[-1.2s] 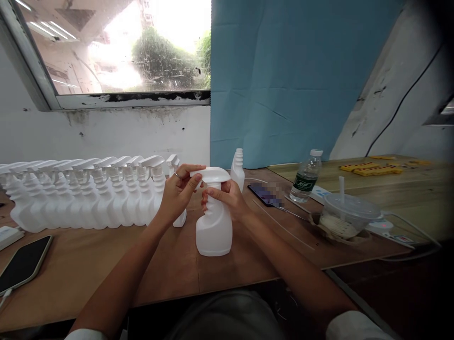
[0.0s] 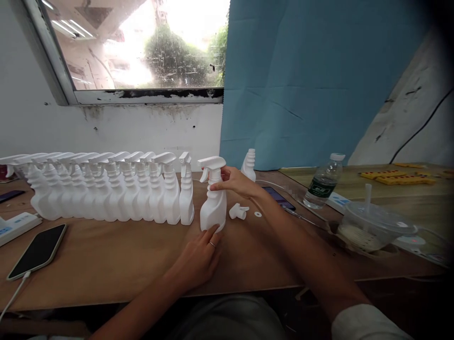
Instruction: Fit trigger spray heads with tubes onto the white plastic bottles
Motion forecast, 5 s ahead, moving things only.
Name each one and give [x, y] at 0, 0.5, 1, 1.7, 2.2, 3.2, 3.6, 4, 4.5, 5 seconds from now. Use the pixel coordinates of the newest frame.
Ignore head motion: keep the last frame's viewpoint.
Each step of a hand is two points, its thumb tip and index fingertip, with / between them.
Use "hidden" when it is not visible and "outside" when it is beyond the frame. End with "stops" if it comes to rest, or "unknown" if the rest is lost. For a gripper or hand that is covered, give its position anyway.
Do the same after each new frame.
white bottle with trigger sprayer: [214, 200] [201, 194] stops
white trigger spray head: [238, 212] [238, 212] [238, 212] [240, 211] [227, 248] [225, 248] stops
small white ring gasket: [258, 214] [258, 214] [258, 214] [258, 214] [258, 214] [245, 231] [221, 240] hidden hidden hidden
left hand: [217, 251]/[225, 236] [217, 254]/[222, 240] [217, 254]/[219, 241] [216, 251]/[217, 236] [226, 268]/[226, 240] [217, 250]/[226, 242] [214, 249]/[225, 244] [218, 260]/[223, 247] [220, 258]/[225, 251] [216, 257]/[222, 247]
right hand: [210, 188]/[208, 177] [197, 177]/[197, 168] [197, 181]/[200, 164] [247, 212]/[243, 211] [227, 235]/[229, 237] [242, 231]/[242, 234] [230, 255]/[216, 248] [225, 257]/[222, 249] [227, 254]/[218, 249] [275, 226]/[269, 220]

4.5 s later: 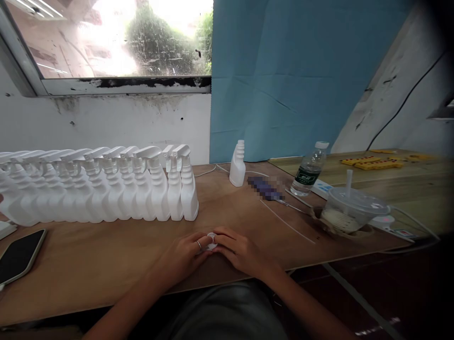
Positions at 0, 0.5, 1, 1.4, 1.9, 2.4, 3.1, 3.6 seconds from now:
thin translucent dip tube: [285, 223] [285, 223] [282, 180] [236, 182] [232, 186] [230, 187] [219, 192] [216, 198]
left hand: [211, 251]/[216, 244] [208, 251]/[213, 240] [208, 252]/[213, 235] stops
right hand: [218, 246]/[208, 243] [264, 215]/[258, 210] [261, 206]/[262, 207] [219, 213]/[220, 215] [218, 216]/[219, 219] [219, 220]/[220, 223] [211, 230]/[210, 234] [211, 233]/[218, 240]

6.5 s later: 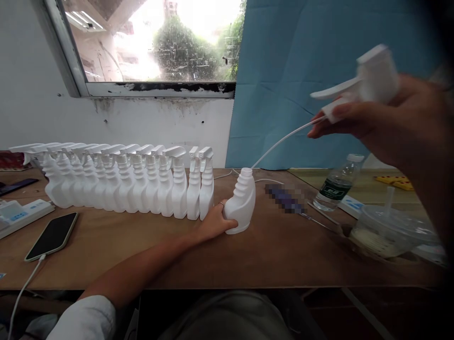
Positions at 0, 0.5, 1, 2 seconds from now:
white plastic bottle: [240, 203] [247, 211] [247, 211] [246, 215]
white trigger spray head: [369, 83] [249, 161] [256, 166] [255, 168]
left hand: [237, 223]/[235, 206] [237, 232]/[241, 216] [249, 200]/[238, 170] [256, 162]/[257, 162]
right hand: [318, 111]/[314, 111] [246, 173]/[249, 170] [252, 176]/[250, 169] [248, 179]/[253, 169]

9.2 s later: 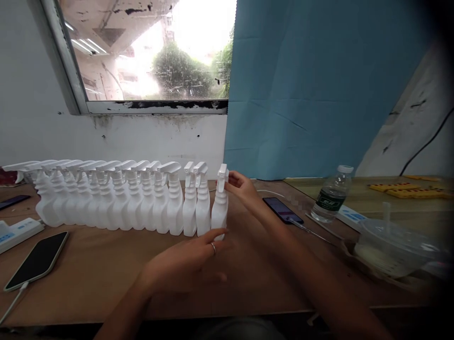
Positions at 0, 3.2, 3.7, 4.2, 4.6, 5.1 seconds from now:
white plastic bottle: [220, 212] [243, 183] stops
white trigger spray head: [223, 176] [246, 216] [240, 228] [236, 228] [232, 232] [234, 233]
thin metal pick with dark handle: hidden hidden hidden hidden [307, 206] [266, 233]
left hand: [225, 280]/[236, 249] [238, 219]/[238, 220] [241, 232]/[235, 221] [234, 224]/[235, 221] [233, 217]/[232, 225] [236, 219]/[233, 227]
right hand: [222, 183]/[223, 179] [248, 223]/[244, 216] [254, 219]/[250, 211] [298, 222]/[299, 223] [290, 205]/[291, 202] [260, 235]/[259, 233]

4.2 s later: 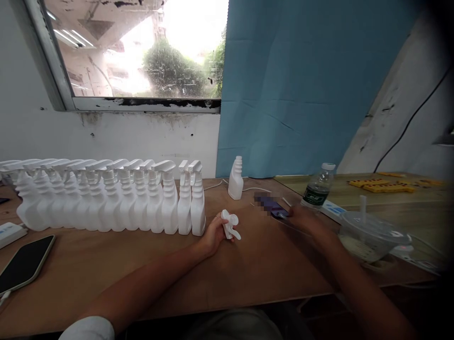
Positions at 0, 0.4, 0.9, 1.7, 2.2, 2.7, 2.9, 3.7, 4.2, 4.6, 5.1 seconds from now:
thin metal pick with dark handle: hidden [295, 200] [258, 226] [259, 228] [258, 231] [260, 238] [265, 241] [264, 234] [260, 237] [254, 237] [250, 240]
left hand: [228, 220]/[229, 217] [227, 213]/[226, 221] [230, 215]/[227, 223] [229, 213]/[227, 222] [225, 211]/[226, 222] [228, 212]/[228, 222] [232, 216]/[229, 224] [232, 218]/[227, 223] [228, 213]/[226, 221] [223, 209]/[226, 221] [222, 208]/[226, 221]
right hand: [286, 216]/[288, 217] [279, 200]/[281, 198] [253, 229]/[252, 227] [253, 230]/[251, 229] [252, 232]/[251, 230] [254, 236]/[255, 240] [257, 239]/[260, 245] [257, 230]/[261, 237] [255, 233]/[256, 239] [249, 234]/[240, 238] [247, 238]/[236, 237]

